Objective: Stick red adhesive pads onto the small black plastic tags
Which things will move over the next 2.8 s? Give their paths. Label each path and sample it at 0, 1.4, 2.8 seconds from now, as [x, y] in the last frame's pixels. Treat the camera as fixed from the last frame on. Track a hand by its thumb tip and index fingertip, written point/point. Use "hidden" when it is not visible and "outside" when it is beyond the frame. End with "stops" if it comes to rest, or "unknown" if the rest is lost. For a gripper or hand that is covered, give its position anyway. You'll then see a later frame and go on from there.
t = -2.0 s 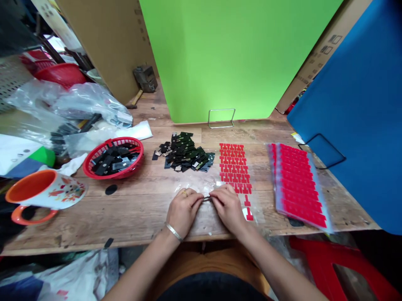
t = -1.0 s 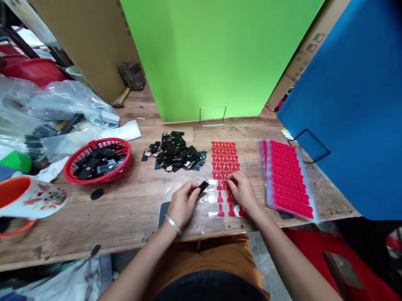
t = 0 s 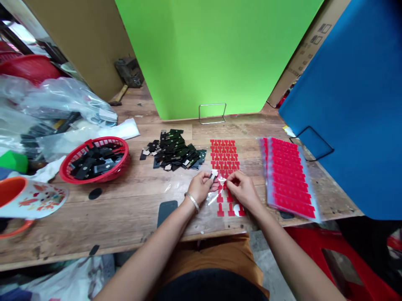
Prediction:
small black plastic tag: [213, 176] [212, 185] [212, 186]
red adhesive pad: [225, 184] [215, 183] [214, 186]
left hand: [215, 179]/[213, 178] [217, 192]/[217, 183] [216, 190]/[216, 184]
right hand: [230, 182]/[229, 183] [216, 186]/[219, 184] [221, 183]/[221, 185]

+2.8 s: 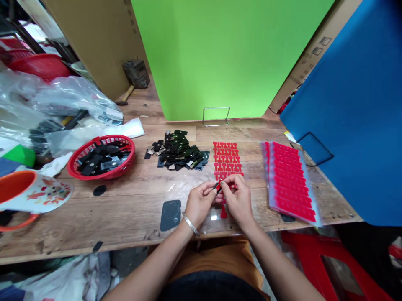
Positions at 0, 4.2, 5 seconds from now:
left hand: [221, 190]/[220, 185] [166, 149]/[165, 148] [202, 195]/[205, 191]
right hand: [226, 183]/[225, 185] [273, 207]/[260, 243] [205, 199]/[210, 191]

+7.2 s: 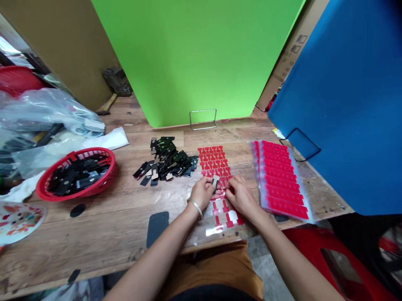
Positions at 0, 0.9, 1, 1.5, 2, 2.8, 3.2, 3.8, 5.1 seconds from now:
small black plastic tag: [215, 182] [210, 191] [210, 190] [210, 192] [211, 192] [211, 193] [212, 194] [212, 194] [87, 174]
red adhesive pad: [227, 186] [216, 190] [216, 190] [215, 190] [215, 191] [212, 193] [212, 193] [214, 191] [89, 174]
left hand: [218, 184]/[216, 183] [215, 199]/[213, 189] [215, 199]/[214, 190] [215, 200]/[214, 191] [216, 201]/[214, 192] [214, 197]/[213, 192] [215, 197]/[214, 193] [214, 200]/[214, 195] [151, 180]/[146, 178]
right hand: [230, 190]/[228, 191] [215, 192]/[221, 190] [215, 193]/[220, 190] [214, 193]/[219, 190] [214, 193]/[219, 191] [219, 189]/[218, 191] [218, 189]/[218, 190] [213, 194]/[222, 182] [200, 205]/[197, 213]

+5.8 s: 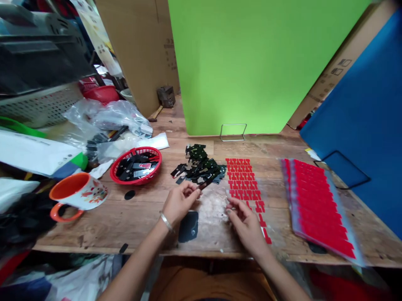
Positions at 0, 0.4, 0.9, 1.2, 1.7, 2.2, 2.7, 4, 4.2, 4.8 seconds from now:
small black plastic tag: [200, 187] [222, 205] [225, 210] [240, 207] [249, 199] [248, 199] [248, 201] [241, 217] stops
red adhesive pad: hidden hidden hidden hidden [258, 207] [259, 207] [262, 211] [248, 218] [248, 217] [246, 215]
left hand: [200, 191]/[196, 193] [218, 208]/[215, 203] [231, 208]/[226, 209] [249, 211]/[244, 209] [256, 203]/[252, 203] [253, 204]/[251, 202] [253, 204]/[252, 203] [248, 229]/[246, 217] [248, 229]/[247, 219] [248, 221]/[247, 217]
right hand: [229, 210]/[228, 200] [230, 206]/[229, 207] [265, 203]/[260, 202] [268, 204]/[262, 203] [263, 208]/[257, 207] [265, 210]/[259, 201] [272, 209]/[268, 210] [247, 220]/[250, 218] stops

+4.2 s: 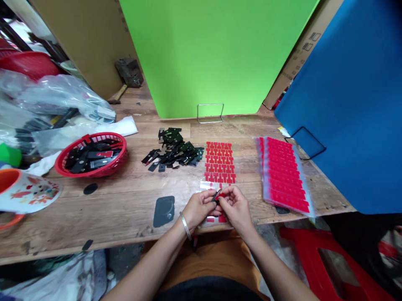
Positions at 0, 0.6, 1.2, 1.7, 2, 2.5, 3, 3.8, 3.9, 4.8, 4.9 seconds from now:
small black plastic tag: [217, 195] [217, 194] [216, 195] [216, 194] [216, 194] [207, 195] [106, 155] [100, 159] stops
small black plastic tag: hidden hidden hidden hidden hidden hidden hidden [151, 166] [164, 176] [178, 187] [189, 201]
red adhesive pad: [223, 195] [220, 193] [218, 195] [219, 192] [218, 192] [209, 190] [161, 175] [105, 157] stops
left hand: [222, 206]/[221, 196] [222, 198]/[222, 195] [222, 199]/[222, 194] [221, 199]/[222, 194] [221, 199]/[222, 194] [211, 193]/[214, 190] [112, 152]/[111, 143] [152, 159]/[153, 161] [158, 164]/[160, 167] [173, 190]/[171, 189] [181, 202]/[181, 203]
right hand: [220, 197]/[223, 195] [222, 196]/[222, 196] [223, 192]/[223, 194] [222, 192]/[228, 182] [219, 190]/[219, 196] [226, 187]/[222, 194] [222, 190]/[220, 196] [222, 189]/[220, 196] [222, 190]/[220, 196] [217, 198]/[215, 195] [215, 196]/[209, 194]

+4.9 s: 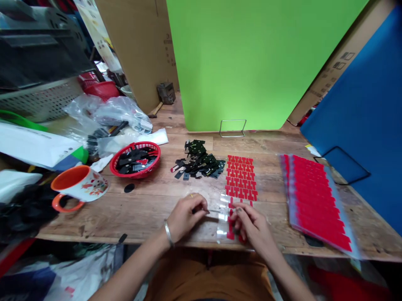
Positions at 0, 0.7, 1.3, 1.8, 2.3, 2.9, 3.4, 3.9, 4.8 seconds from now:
small black plastic tag: [212, 212] [207, 204] [205, 205] [203, 206] [203, 201] [218, 174] [223, 173] [222, 175] [218, 197]
red adhesive pad: hidden hidden hidden hidden hidden [227, 184] [227, 185] [234, 186] [222, 196]
left hand: [205, 211]/[205, 212] [208, 210]/[211, 211] [202, 207]/[204, 210] [201, 208]/[204, 210] [203, 202]/[204, 204] [223, 176]/[219, 177] [227, 174]/[225, 174] [227, 179]/[223, 173] [225, 203]/[223, 192]
right hand: [238, 210]/[231, 207] [216, 216]/[213, 207] [214, 213]/[206, 199] [214, 215]/[205, 202] [230, 194]/[225, 190] [230, 187]/[228, 185] [232, 189]/[230, 188] [235, 187]/[237, 187] [223, 198]/[225, 196]

